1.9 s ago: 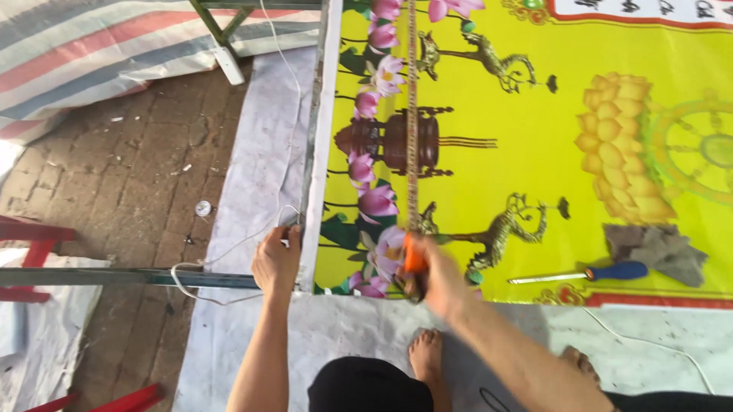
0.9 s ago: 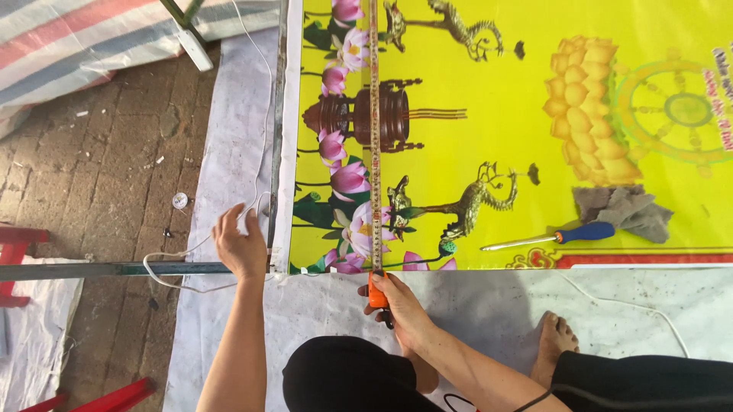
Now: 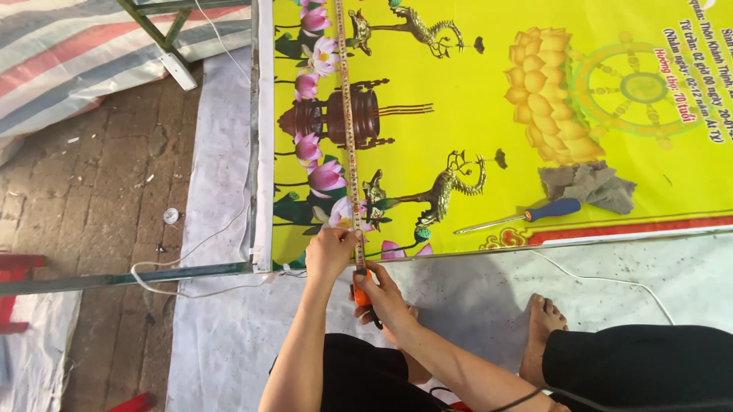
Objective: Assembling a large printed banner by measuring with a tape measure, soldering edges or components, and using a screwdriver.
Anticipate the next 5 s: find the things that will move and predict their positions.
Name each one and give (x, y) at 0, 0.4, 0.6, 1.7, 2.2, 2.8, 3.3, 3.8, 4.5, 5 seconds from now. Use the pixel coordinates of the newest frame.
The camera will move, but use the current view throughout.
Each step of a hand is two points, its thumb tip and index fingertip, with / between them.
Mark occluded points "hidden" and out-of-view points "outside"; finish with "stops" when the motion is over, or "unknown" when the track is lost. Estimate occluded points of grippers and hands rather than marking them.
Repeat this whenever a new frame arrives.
orange tape measure: (362, 291) (362, 285) (363, 282) (442, 278) (447, 276) (476, 255) (656, 198) (679, 236) (680, 254) (711, 245)
left hand: (358, 234)/(351, 250) (360, 236)/(352, 235) (358, 233)/(354, 234) (431, 226)/(423, 226) (433, 221)/(429, 227) (458, 213)/(457, 212) (441, 215)/(437, 204) (439, 219)/(438, 206) stops
right hand: (358, 272)/(358, 267) (359, 268)/(358, 267) (360, 263)/(357, 268) (445, 262)/(442, 252) (453, 266)/(450, 254) (477, 235)/(466, 237) (662, 168)/(653, 186) (688, 216)/(666, 221) (693, 236)/(672, 220) (721, 227)/(698, 230)

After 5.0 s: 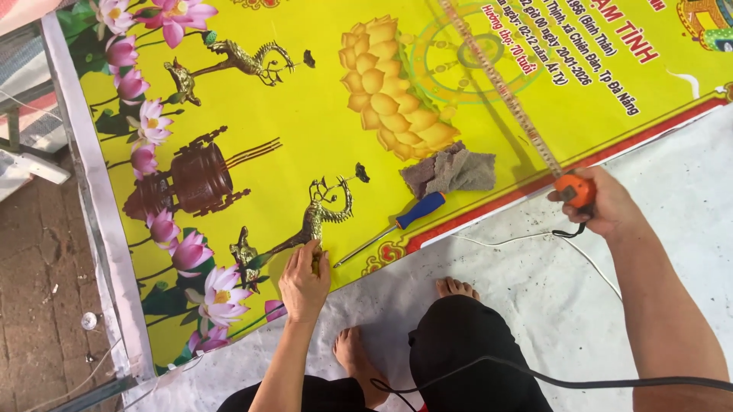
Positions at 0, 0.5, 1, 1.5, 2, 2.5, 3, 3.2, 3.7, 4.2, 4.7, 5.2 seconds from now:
orange tape measure: (576, 191) (591, 165) (621, 166) (631, 176) (623, 171) (591, 167) (534, 245) (436, 322) (322, 288) (328, 310) stops
left hand: (322, 255)/(317, 243) (321, 256)/(317, 243) (321, 256)/(317, 244) (318, 258)/(315, 246) (321, 258)/(316, 245) (322, 256)/(319, 243) (309, 241)/(313, 216) (331, 249)/(340, 229) (309, 249)/(307, 241) (309, 262)/(306, 255) (311, 263)/(310, 259) (308, 256)/(310, 247)
right hand: (578, 172)/(563, 179) (596, 142)/(583, 139) (625, 144)/(610, 145) (635, 158)/(624, 167) (618, 153)/(608, 155) (582, 152)/(576, 154) (531, 232)/(514, 222) (427, 308)/(416, 291) (299, 280)/(305, 288) (318, 301)/(323, 281) (322, 299)/(325, 275) (316, 301)/(317, 285)

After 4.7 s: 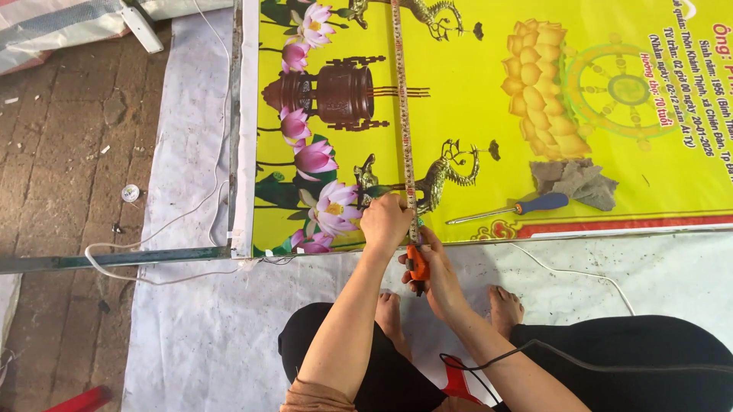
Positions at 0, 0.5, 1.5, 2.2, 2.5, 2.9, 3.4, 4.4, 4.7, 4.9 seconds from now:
orange tape measure: (417, 264) (426, 263) (418, 311) (233, 221) (221, 227) (218, 239) (217, 215) (214, 300) (216, 289) (216, 279)
left hand: (409, 214)/(407, 211) (421, 204)/(417, 199) (415, 268)/(430, 271) (237, 190)/(247, 201) (229, 192)/(235, 197) (228, 198)/(237, 215) (230, 184)/(237, 195) (210, 280)/(226, 277) (210, 268)/(224, 272) (207, 255)/(226, 262)
right hand: (425, 248)/(423, 230) (425, 246)/(418, 235) (415, 298)/(402, 279) (560, 268)/(539, 252) (557, 270)/(539, 246) (552, 286)/(535, 255) (555, 284)/(538, 254) (552, 288)/(537, 258) stops

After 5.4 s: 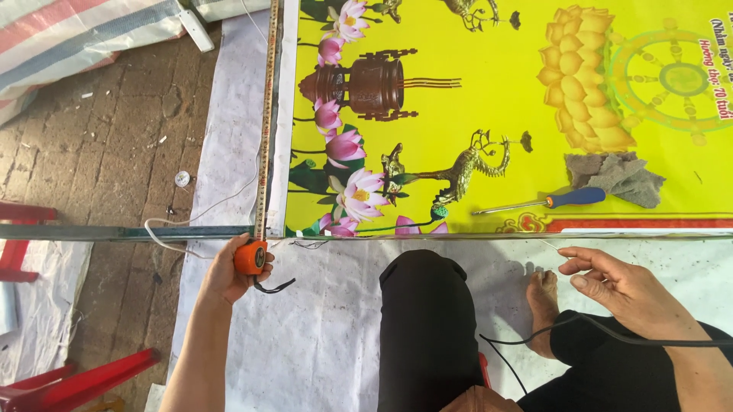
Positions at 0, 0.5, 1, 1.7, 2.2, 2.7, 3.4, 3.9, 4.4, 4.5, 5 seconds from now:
orange tape measure: (251, 257) (248, 248) (249, 250) (266, 228) (500, 236) (544, 264) (665, 263) (630, 258) (597, 216) (598, 217) (585, 224)
left hand: (248, 234)/(262, 246) (245, 224)/(256, 234) (245, 228)/(256, 238) (264, 206)/(274, 214) (493, 214)/(490, 208) (497, 183)/(506, 175) (268, 193)/(277, 192) (277, 223)/(268, 221) (256, 204)/(252, 206) (264, 208)/(259, 211) (271, 209)/(267, 216)
right hand: (573, 280)/(559, 253) (574, 283)/(559, 255) (584, 289)/(567, 259) (580, 286)/(563, 260) (523, 262)/(527, 199) (521, 275)/(529, 223) (637, 287)/(612, 249) (616, 277)/(598, 245) (584, 229)/(569, 211) (586, 226)/(571, 209) (574, 233)/(563, 216)

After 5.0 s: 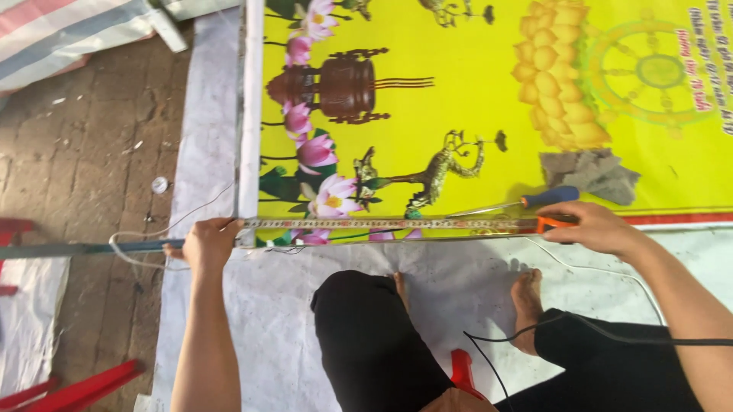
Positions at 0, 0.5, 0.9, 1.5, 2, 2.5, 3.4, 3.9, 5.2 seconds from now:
orange tape measure: (557, 225) (551, 226) (552, 228) (541, 236) (530, 279) (495, 302) (457, 321) (462, 319) (468, 324)
left hand: (242, 218)/(239, 225) (244, 224)/(233, 222) (243, 222)/(234, 221) (214, 253)/(211, 250) (256, 258)/(251, 252) (306, 272)/(288, 257) (260, 249)/(250, 250) (257, 247)/(248, 252) (242, 245)/(240, 249)
right hand: (546, 234)/(537, 216) (530, 239)/(533, 220) (530, 239)/(533, 217) (531, 255)/(522, 223) (524, 297)/(522, 269) (488, 317)/(475, 285) (445, 319)/(450, 308) (449, 325)/(457, 313) (458, 337)/(467, 315)

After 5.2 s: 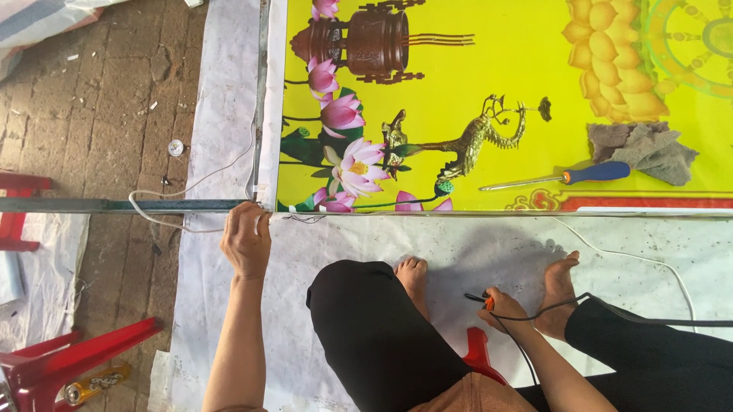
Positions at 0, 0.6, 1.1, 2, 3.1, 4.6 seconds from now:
left hand: (266, 210)/(264, 214) (291, 209)/(289, 206) (298, 210)/(266, 173) (297, 214)/(259, 163) (321, 213)/(259, 162) (318, 212)/(319, 210)

